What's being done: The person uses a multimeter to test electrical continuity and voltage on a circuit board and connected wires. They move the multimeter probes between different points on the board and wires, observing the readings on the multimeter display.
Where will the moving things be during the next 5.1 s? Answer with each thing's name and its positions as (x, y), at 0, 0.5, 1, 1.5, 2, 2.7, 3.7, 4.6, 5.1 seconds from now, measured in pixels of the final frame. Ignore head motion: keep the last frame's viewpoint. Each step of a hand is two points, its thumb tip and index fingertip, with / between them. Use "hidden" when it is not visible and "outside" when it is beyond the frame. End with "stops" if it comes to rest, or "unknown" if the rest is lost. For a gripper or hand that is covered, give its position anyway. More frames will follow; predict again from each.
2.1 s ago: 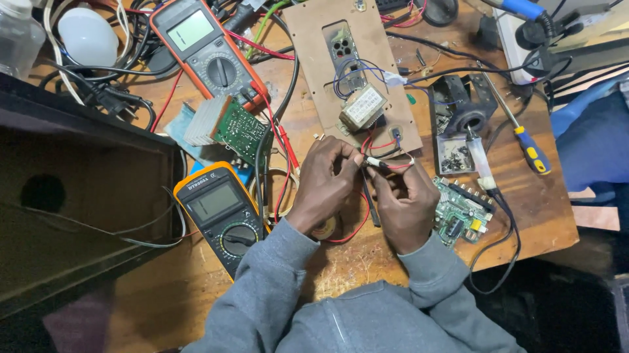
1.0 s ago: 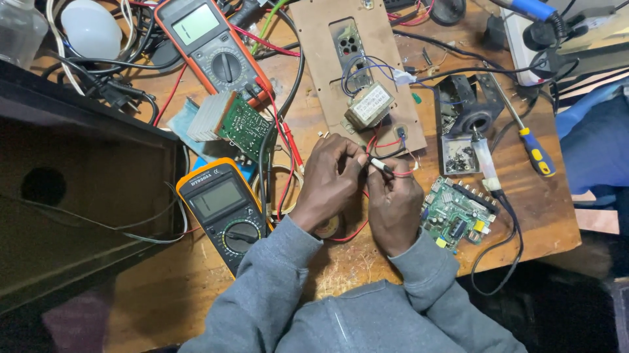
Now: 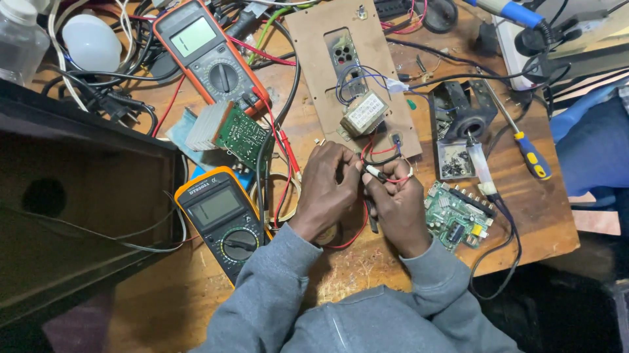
small metal transformer: (365, 114) (365, 114) (365, 114) (360, 111) (334, 95) (338, 89) (334, 96) stops
brown speaker back panel: (352, 84) (352, 84) (352, 84) (352, 84) (355, 87) (337, 100) (337, 95) (331, 98) (331, 98)
white connector with red and black wires: (374, 172) (378, 170) (387, 167) (383, 169) (359, 158) (359, 158) hidden (352, 155) (358, 145)
left hand: (358, 166)/(353, 172) (358, 170)/(353, 176) (371, 170)/(354, 166) (383, 129)/(353, 94) (347, 105)/(327, 93) (359, 104)/(328, 73) (343, 151)/(324, 140) (347, 149)/(362, 132) (352, 147)/(349, 138)
right hand: (370, 177)/(372, 173) (385, 168)/(389, 165) (396, 159)/(389, 165) (393, 163)/(388, 169) (418, 162)/(426, 154) (409, 160)/(406, 140) (406, 160)/(404, 142) (378, 133)/(364, 121) (367, 129)/(364, 126)

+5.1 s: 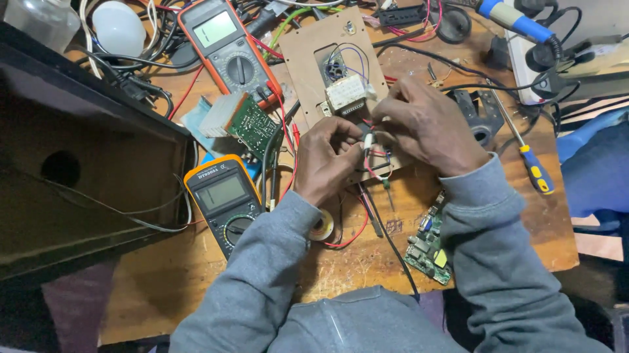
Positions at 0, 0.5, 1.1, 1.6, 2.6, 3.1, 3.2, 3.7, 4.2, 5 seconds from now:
white connector with red and black wires: (368, 142) (356, 151) (351, 155) (347, 158) stops
red multimeter probe: (296, 135) (296, 135) (296, 135) (296, 135) (296, 135) (286, 138) (294, 155) (283, 200) (324, 188) (368, 255)
black multimeter probe: hidden hidden hidden hidden hidden hidden hidden hidden (306, 196) (351, 265)
left hand: (362, 144)/(359, 135) (357, 139)/(358, 130) (336, 163)/(343, 162) (309, 162)/(314, 166) (258, 130)/(266, 111) (246, 95)/(254, 74) (248, 99)/(253, 79) (269, 138)/(276, 126) (255, 154)/(261, 139) (291, 161)/(297, 148)
right hand: (377, 127)/(375, 124) (416, 89)/(406, 81) (352, 189)/(348, 166) (362, 172)/(366, 191) (321, 197)/(316, 193) (310, 168)/(289, 130) (310, 172)/(292, 133) (340, 197)/(331, 188) (328, 201)/(337, 198) (361, 257)/(363, 260)

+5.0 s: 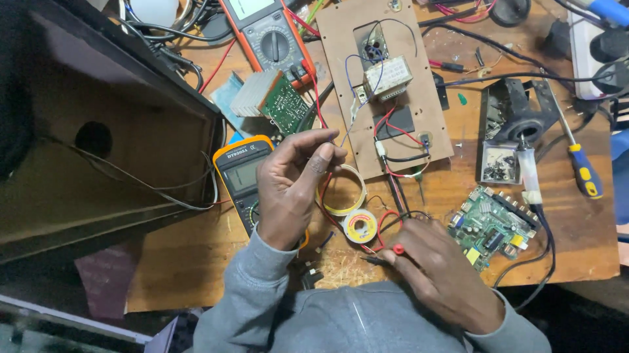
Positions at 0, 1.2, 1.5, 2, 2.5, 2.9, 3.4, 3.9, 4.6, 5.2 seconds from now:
red multimeter probe: (398, 250) (397, 201) (397, 209) (597, 192) (471, 208) (507, 116) (448, 71) (425, 119) (435, 154) (416, 152)
black multimeter probe: (378, 259) (368, 167) (365, 174) (355, 182) (333, 181) (317, 175) (334, 178) (356, 172) (361, 177) (362, 182)
left hand: (328, 148)/(334, 134) (348, 156)/(348, 152) (351, 157)/(350, 155) (336, 151)/(338, 154) (315, 144)/(318, 146) (303, 139)/(310, 138) (319, 138)/(325, 138) (358, 135)/(355, 137) (362, 141)/(362, 146) (365, 147)/(365, 149)
right hand: (390, 252)/(391, 255) (372, 188)/(380, 178) (372, 194)/(377, 183) (591, 161)/(547, 178) (443, 199)/(442, 192) (465, 103)/(468, 96) (410, 62)/(414, 54) (379, 115)/(392, 108) (393, 134)/(406, 133) (382, 133)/(395, 133)

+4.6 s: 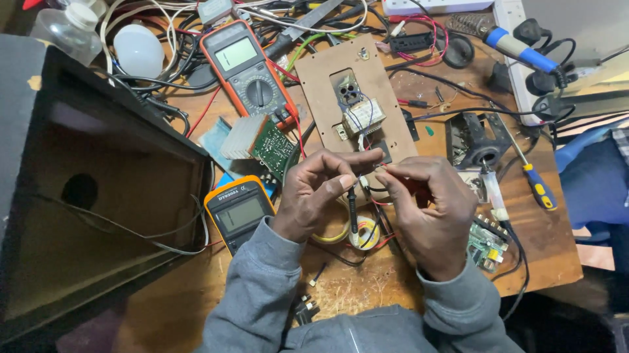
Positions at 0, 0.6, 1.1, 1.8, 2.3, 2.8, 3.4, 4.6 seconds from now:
red multimeter probe: (418, 188) (401, 187) (396, 183) (391, 241) (410, 259) (412, 265) (408, 266) (465, 229)
black multimeter probe: (353, 211) (354, 215) (348, 213) (360, 225) (386, 240) (388, 247) (383, 247) (442, 215)
left hand: (351, 178)/(351, 182) (355, 183)/(354, 185) (346, 181)/(345, 184) (356, 190)/(359, 186) (261, 95)/(250, 99) (246, 93)/(257, 89) (253, 91)/(260, 95) (359, 203)/(373, 198)
right hand: (378, 170)/(389, 169) (368, 169)/(379, 170) (366, 174)/(375, 160) (355, 236)/(357, 198) (375, 246)/(360, 232) (377, 255)/(363, 239) (372, 255)/(357, 243) (430, 207)/(439, 197)

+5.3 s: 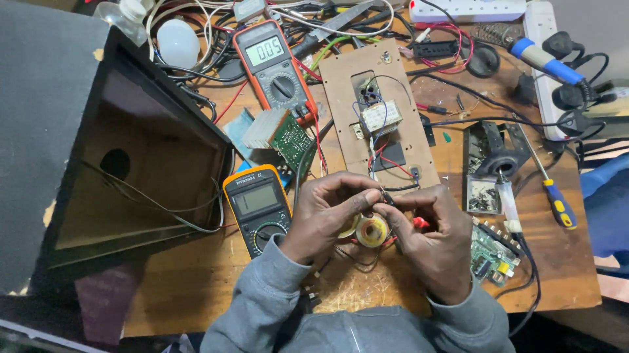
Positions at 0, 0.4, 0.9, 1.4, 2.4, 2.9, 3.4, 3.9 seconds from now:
red multimeter probe: (420, 224) (431, 180) (443, 130) (439, 122) (450, 123) (439, 111) (408, 103) hidden
black multimeter probe: (389, 200) (372, 213) (372, 220) (373, 221) (367, 219) (363, 220) stops
left hand: (377, 194)/(377, 190) (357, 191)/(352, 191) (355, 197)/(352, 193) (357, 199)/(354, 195) (350, 194)/(344, 194) (349, 194)/(341, 195) (347, 193)/(346, 191) (344, 192)/(344, 190)
right hand: (379, 208)/(399, 203) (441, 164)/(428, 145) (406, 108)/(422, 105) (407, 107)/(422, 111) (431, 103)/(444, 115) (438, 104)/(451, 114) (379, 110)/(395, 91) (353, 125)/(386, 107)

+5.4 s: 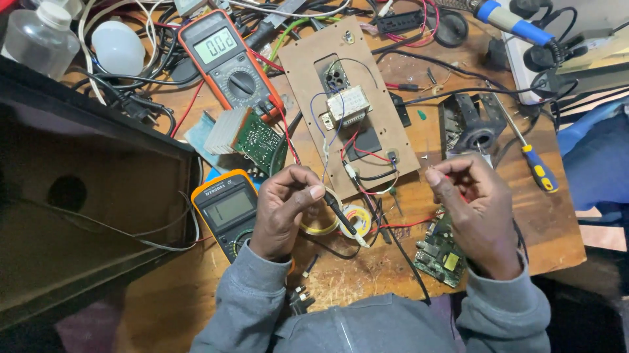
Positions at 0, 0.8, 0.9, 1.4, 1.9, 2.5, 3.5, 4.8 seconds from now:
red multimeter probe: hidden (354, 197) (354, 197) (420, 102) (402, 103) (319, 170) (324, 178) (325, 179)
black multimeter probe: (340, 215) (358, 224) (358, 224) (350, 225) (350, 224) (355, 235) stops
black power plug: (547, 84) (547, 84) (547, 84) (547, 84) (547, 84) (547, 84) (558, 80) (579, 74)
left hand: (321, 190)/(317, 191) (340, 201)/(335, 199) (339, 200)/(334, 198) (337, 201)/(330, 199) (336, 206)/(333, 200) (340, 217)/(333, 212) (334, 205)/(331, 203) (335, 206)/(331, 204)
right hand: (429, 174)/(433, 174) (359, 204)/(360, 198) (360, 203)/(360, 195) (400, 90)/(402, 89) (374, 89)/(383, 86) (346, 179)/(332, 173) (534, 103)/(548, 55) (566, 83)/(569, 55)

